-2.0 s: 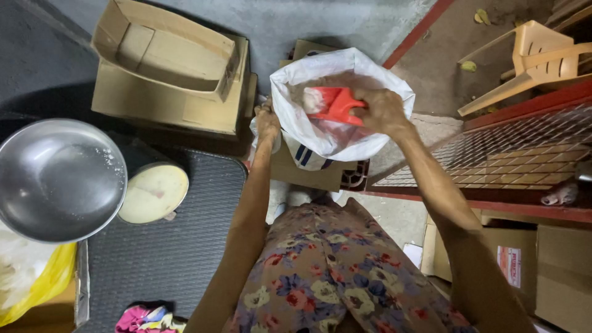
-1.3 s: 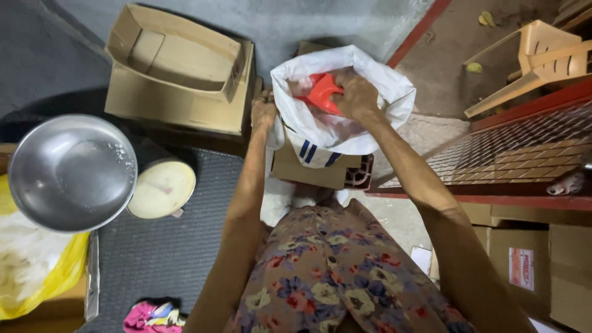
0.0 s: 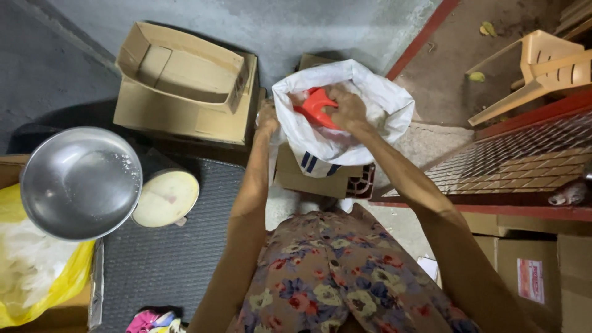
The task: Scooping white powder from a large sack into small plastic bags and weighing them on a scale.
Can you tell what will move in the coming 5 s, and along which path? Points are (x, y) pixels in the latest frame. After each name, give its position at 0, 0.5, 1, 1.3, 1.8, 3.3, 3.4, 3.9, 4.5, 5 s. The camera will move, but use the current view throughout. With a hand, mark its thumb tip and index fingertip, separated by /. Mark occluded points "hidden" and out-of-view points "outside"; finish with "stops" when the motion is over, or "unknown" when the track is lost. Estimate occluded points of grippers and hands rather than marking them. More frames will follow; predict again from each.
red plastic scoop: (316, 106) (342, 96) (340, 87) (342, 99) (368, 104) (332, 130) (330, 120) (273, 143) (124, 150) (86, 165)
small clear plastic bag: (275, 148) (250, 100) (276, 142) (273, 130) (261, 130) (285, 105) (291, 104) (237, 148) (77, 173) (76, 178)
large white woven sack of powder: (341, 116) (343, 108) (341, 106) (338, 107) (327, 110) stops
left hand: (286, 106)/(277, 101) (292, 87)/(277, 78) (282, 98)/(282, 85) (272, 86)/(266, 74) (275, 95)/(264, 89) (318, 111)/(317, 104) (319, 133)/(318, 127) (234, 162)/(221, 157) (55, 186)/(46, 183) (31, 181)/(39, 178)
right hand: (323, 110)/(328, 97) (351, 97)/(357, 95) (350, 89)/(354, 85) (355, 104)/(358, 94) (382, 116)/(384, 112) (341, 132)/(345, 131) (341, 126)/(345, 124) (289, 141)/(294, 138) (140, 147)/(144, 133) (96, 158)/(75, 145)

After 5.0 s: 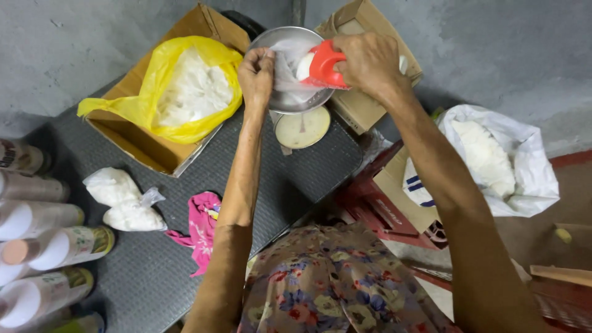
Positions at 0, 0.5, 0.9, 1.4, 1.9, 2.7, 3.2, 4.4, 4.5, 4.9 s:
red plastic scoop: (326, 66) (311, 54) (285, 62) (313, 49) (333, 60) (330, 51) (367, 65) (507, 142) (502, 139) (486, 144)
small clear plastic bag: (292, 70) (283, 75) (288, 90) (288, 61) (293, 72) (297, 70) (316, 66) stops
left hand: (270, 51)/(273, 53) (260, 44)/(264, 41) (261, 41)/(266, 39) (261, 32)/(253, 13) (279, 50)/(269, 31) (279, 77)/(269, 57) (295, 72)/(274, 48) (442, 135)/(440, 114) (434, 125)/(427, 110) (407, 94)/(416, 93)
right hand: (336, 65)/(334, 45) (326, 47)/(313, 30) (301, 58)/(287, 40) (330, 46)/(315, 23) (349, 56)/(340, 32) (349, 53)/(342, 33) (393, 75)/(400, 62) (507, 159)/(525, 168) (506, 151)/(517, 148) (491, 159)/(501, 145)

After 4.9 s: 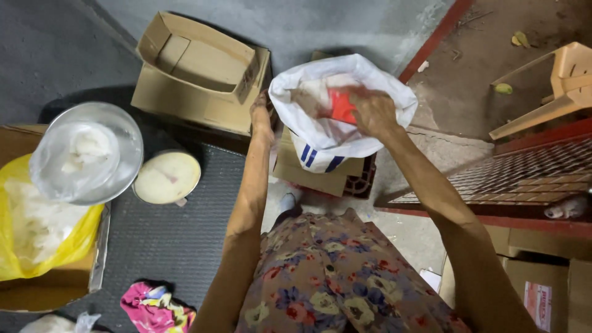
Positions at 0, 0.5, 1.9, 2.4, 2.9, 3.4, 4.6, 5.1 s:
red plastic scoop: (341, 105) (339, 108) (332, 107) (367, 123) (358, 142) (374, 116) (171, 129) (122, 130)
small clear plastic bag: (78, 157) (78, 157) (78, 157) (78, 157) (78, 157) (78, 157) (105, 157) (82, 165)
left hand: (262, 94)/(270, 89) (273, 88)/(289, 89) (299, 108)/(297, 99) (269, 104)/(283, 97) (325, 144)/(295, 134) (319, 141)/(299, 131) (111, 139)/(98, 135) (76, 132)/(82, 126)
right hand: (353, 114)/(352, 99) (350, 119)/(353, 102) (339, 107)/(342, 100) (383, 134)/(387, 126) (369, 153)/(374, 150) (388, 126)/(395, 123) (188, 129)/(184, 111) (134, 117)/(119, 112)

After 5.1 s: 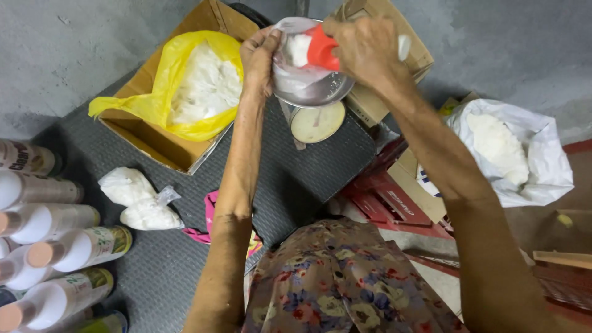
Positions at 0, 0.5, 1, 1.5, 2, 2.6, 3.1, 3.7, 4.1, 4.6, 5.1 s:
red plastic scoop: (322, 48) (311, 42) (308, 47) (326, 41) (464, 81) (536, 161) (511, 140) (514, 150) (515, 153) (497, 133) (364, 66)
small clear plastic bag: (296, 61) (295, 63) (292, 64) (299, 63) (336, 69) stops
left hand: (277, 31)/(281, 29) (280, 31)/(286, 28) (278, 29)/(284, 23) (280, 36)/(282, 27) (311, 35)/(279, 15) (435, 120)/(425, 102) (439, 142)/(425, 128) (449, 146)/(435, 125) (438, 147)/(417, 130) (409, 149)/(395, 132) (278, 91)/(261, 77)
right hand: (340, 42)/(331, 31) (329, 42)/(327, 23) (323, 37)/(316, 25) (344, 46)/(348, 25) (486, 75)/(503, 57) (547, 165)/(563, 154) (526, 142)/(530, 135) (514, 158)/(524, 151) (528, 164)/(544, 154) (515, 140)/(529, 132) (395, 68)/(404, 53)

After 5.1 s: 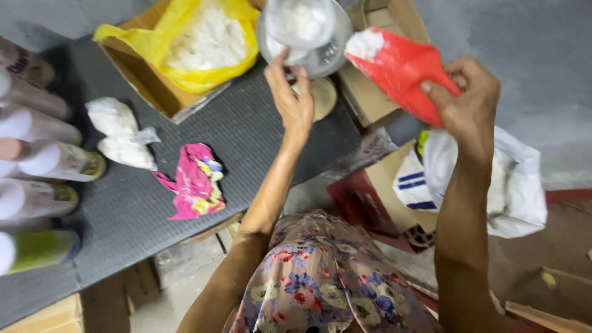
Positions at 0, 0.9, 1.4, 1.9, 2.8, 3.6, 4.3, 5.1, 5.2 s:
red plastic scoop: (403, 72) outside (363, 36) (517, 203) (510, 211) (526, 208) stops
small clear plastic bag: (299, 24) (292, 22) (297, 25) (297, 25) (297, 25) (297, 25) (344, 37) (346, 25) (353, 28)
left hand: (304, 72)/(291, 52) (276, 7)/outside (278, 9)/outside (422, 120)/(419, 120) (469, 158)/(475, 159) (345, 120)/(341, 106) (338, 42)/(310, 29) outside outside
right hand: (427, 86)/(441, 73) (339, 15)/outside (396, 64)/(407, 53) (527, 212)/(539, 214) (475, 164)/(473, 154) (407, 115)/(408, 103) (354, 22)/outside unknown

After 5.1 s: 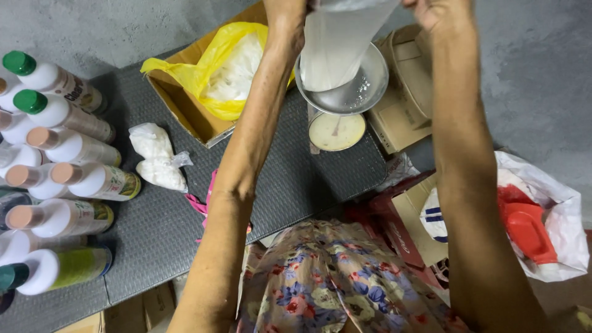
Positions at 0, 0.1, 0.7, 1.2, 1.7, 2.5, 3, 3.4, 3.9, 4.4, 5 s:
small clear plastic bag: (337, 46) (342, 49) (353, 62) (347, 88) (337, 93) (350, 99) (339, 97) (337, 86) (373, 138) (340, 93) (332, 94)
left hand: outside outside outside (380, 39)/(370, 3) (361, 99)/(356, 77) (345, 85)/(351, 73) (349, 95)/(350, 83) (344, 68)/(346, 63) (380, 111)/(382, 107) (332, 79)/(340, 75) (323, 76)/(328, 75)

